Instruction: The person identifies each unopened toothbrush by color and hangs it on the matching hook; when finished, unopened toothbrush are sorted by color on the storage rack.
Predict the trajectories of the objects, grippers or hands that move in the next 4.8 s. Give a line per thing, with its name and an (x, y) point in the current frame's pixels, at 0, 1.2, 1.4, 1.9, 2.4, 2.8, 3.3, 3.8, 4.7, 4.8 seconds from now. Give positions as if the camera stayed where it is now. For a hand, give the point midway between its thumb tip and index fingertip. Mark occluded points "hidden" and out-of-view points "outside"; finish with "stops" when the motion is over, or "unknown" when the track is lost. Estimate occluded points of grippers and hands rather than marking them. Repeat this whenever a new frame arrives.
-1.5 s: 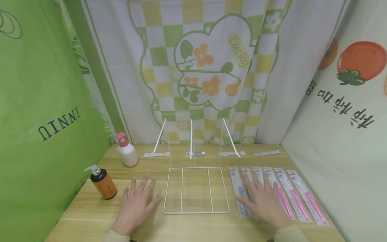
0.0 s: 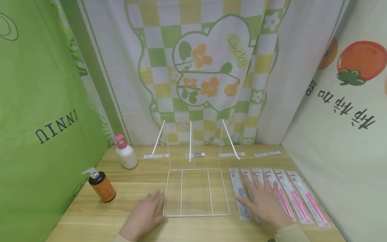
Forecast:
blue toothbrush in package: (239, 194) (239, 194) (239, 194) (240, 192) (237, 178) (220, 174) (197, 185) (192, 176) (191, 146) (190, 144)
right hand: (241, 183) (236, 172) (237, 174) (237, 171) (239, 160) (224, 161) (201, 175) (194, 166) (196, 137) (196, 135)

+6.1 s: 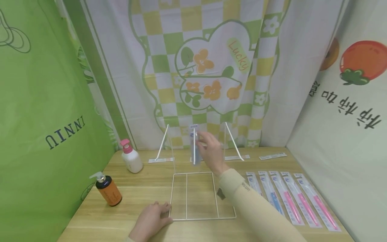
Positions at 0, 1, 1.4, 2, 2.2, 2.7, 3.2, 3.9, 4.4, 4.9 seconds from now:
blue toothbrush in package: (256, 190) (256, 190) (256, 190) (260, 198) (260, 198) (261, 191) (245, 187) (219, 191) (204, 186) (200, 169)
right hand: (200, 137) (248, 158) (257, 176) (254, 180) (253, 180) (253, 170) (237, 167) (212, 175) (198, 174) (199, 159)

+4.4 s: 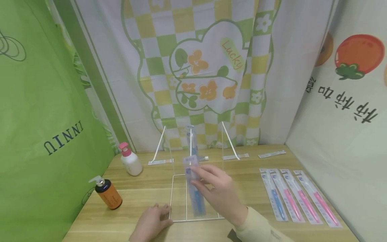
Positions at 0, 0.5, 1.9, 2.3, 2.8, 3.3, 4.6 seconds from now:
blue toothbrush in package: (195, 186) (194, 169) (193, 152) (193, 148) stops
right hand: (194, 174) (195, 159) (195, 142) (196, 142) (209, 151) (252, 157) (267, 173)

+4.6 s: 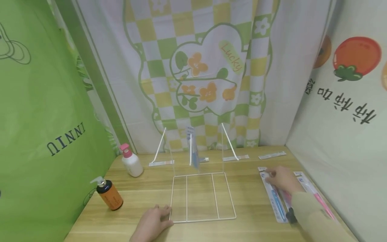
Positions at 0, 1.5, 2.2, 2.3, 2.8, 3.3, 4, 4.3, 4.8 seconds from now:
blue toothbrush in package: (273, 194) (206, 193) (194, 183) (193, 180) (194, 164) (194, 159) stops
right hand: (267, 174) (207, 177) (194, 170) (194, 168) (196, 153) (196, 150) (197, 149) (207, 154) (256, 155)

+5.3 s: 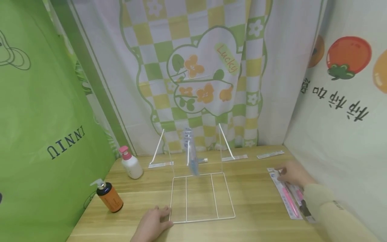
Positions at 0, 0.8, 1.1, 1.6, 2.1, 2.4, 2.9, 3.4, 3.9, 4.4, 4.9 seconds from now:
pink toothbrush in package: (285, 194) (284, 191) (281, 187) (268, 180) (253, 189) (244, 189) (232, 178) (226, 159) (222, 149) (221, 145) (221, 145)
right hand: (279, 172) (277, 170) (275, 165) (265, 159) (251, 169) (244, 172) (235, 167) (228, 149) (225, 138) stops

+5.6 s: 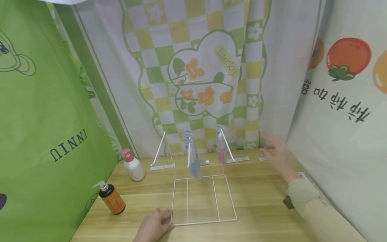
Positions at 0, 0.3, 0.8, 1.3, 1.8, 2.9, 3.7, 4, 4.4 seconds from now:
pink toothbrush in package: (303, 196) (303, 196) (303, 196) (299, 195) (298, 190) (275, 187) (247, 192) (238, 186) (230, 170)
right hand: (263, 143) (288, 152) (294, 175) (293, 176) (293, 170) (270, 161) (241, 171) (235, 169) (232, 159)

